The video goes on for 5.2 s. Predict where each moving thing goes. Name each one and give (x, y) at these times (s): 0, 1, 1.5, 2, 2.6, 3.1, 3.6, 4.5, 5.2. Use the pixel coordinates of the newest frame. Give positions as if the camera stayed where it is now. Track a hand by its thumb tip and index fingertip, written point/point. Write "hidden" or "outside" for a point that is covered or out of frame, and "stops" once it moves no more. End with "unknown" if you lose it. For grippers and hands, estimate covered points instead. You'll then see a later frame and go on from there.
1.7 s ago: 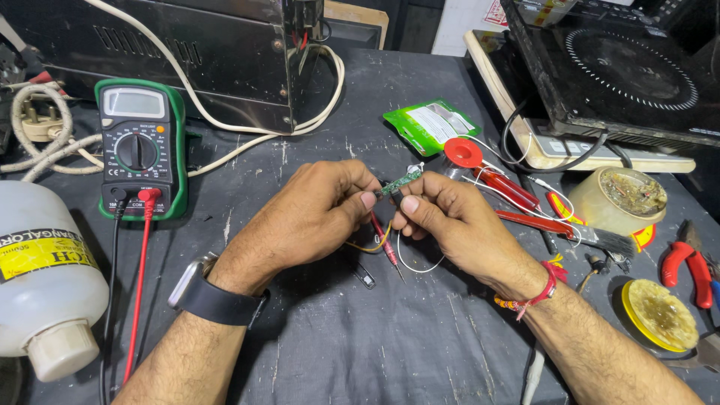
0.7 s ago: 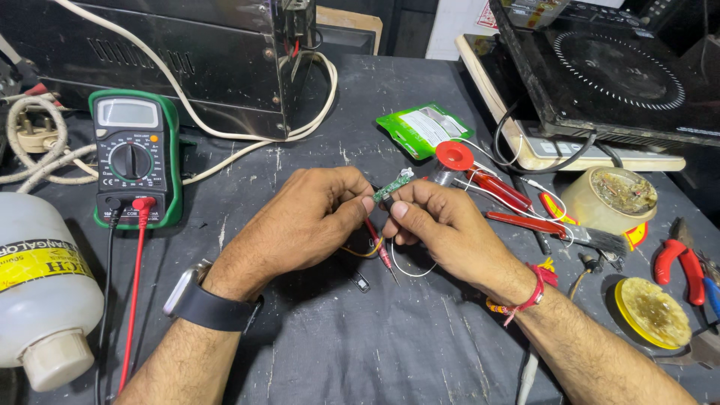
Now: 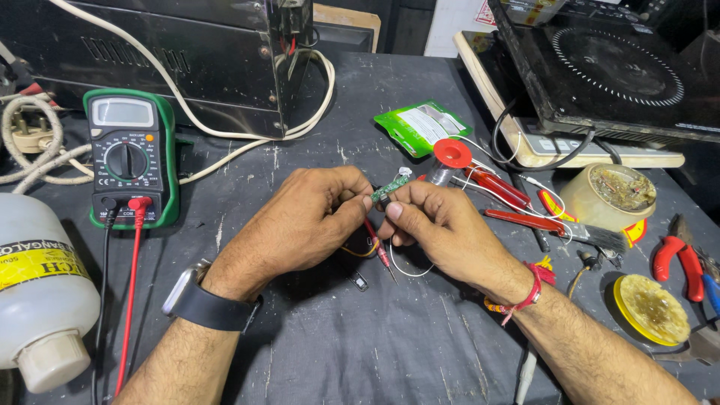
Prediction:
right hand: (392, 204)/(383, 219) (389, 208)/(383, 223) (389, 208)/(383, 221) (387, 207)/(383, 222) (387, 209)/(382, 222) (385, 213)/(379, 221) (386, 213)/(381, 222) (392, 212)/(379, 209) (387, 220)/(374, 219)

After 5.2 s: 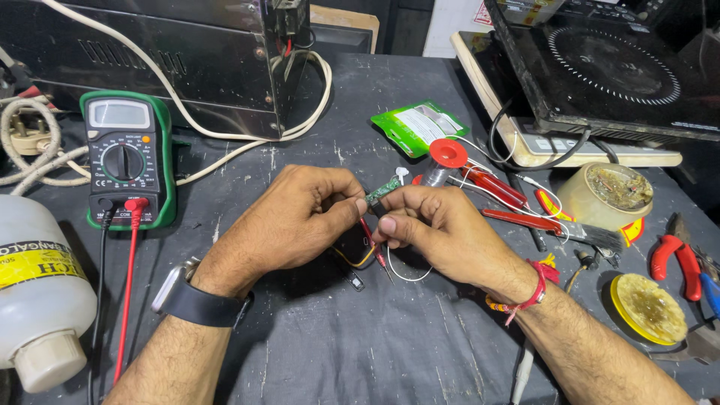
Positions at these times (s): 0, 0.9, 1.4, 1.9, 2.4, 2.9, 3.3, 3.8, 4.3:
left hand: (362, 206)/(359, 214) (362, 205)/(358, 217) (363, 207)/(362, 215) (367, 206)/(363, 210) (371, 204)/(375, 196) (368, 204)/(371, 206) (369, 205)/(366, 210) (371, 202)/(367, 204) (368, 217)/(357, 216)

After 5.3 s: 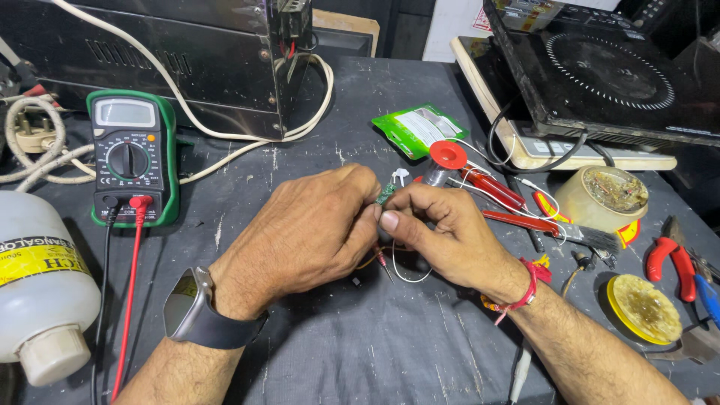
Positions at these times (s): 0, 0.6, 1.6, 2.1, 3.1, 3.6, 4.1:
small green circuit board with attached wires: (386, 194) (384, 201) (390, 207) (377, 183) (374, 190) stops
small black plastic cap: hidden hidden hidden (391, 201) (417, 240) (414, 234) (393, 204)
left hand: (374, 212)/(361, 204) (371, 226)/(354, 220) (391, 229)/(370, 222) (378, 199)/(364, 206) (367, 201)/(360, 209) (370, 206)/(362, 213) (367, 200)/(366, 207)
right hand: (387, 218)/(385, 223) (386, 229)/(383, 231) (397, 233)/(397, 235) (401, 213)/(388, 205) (421, 242)/(418, 236) (412, 234)/(411, 227) (405, 216)/(401, 201)

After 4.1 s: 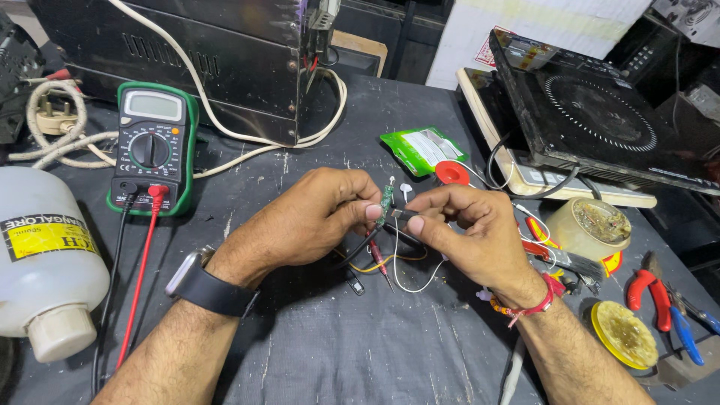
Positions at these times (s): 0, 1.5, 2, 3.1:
small green circuit board with attached wires: (386, 201) (391, 211) (385, 207) (377, 229)
small black plastic cap: (403, 215) (393, 227) (393, 219) hidden
left hand: (382, 208)/(378, 215) (381, 224)/(378, 232) (374, 200)/(380, 217) (335, 206)/(331, 184)
right hand: (414, 227)/(410, 212) (398, 234)/(395, 227) (399, 226)/(394, 215) (389, 238)/(395, 212)

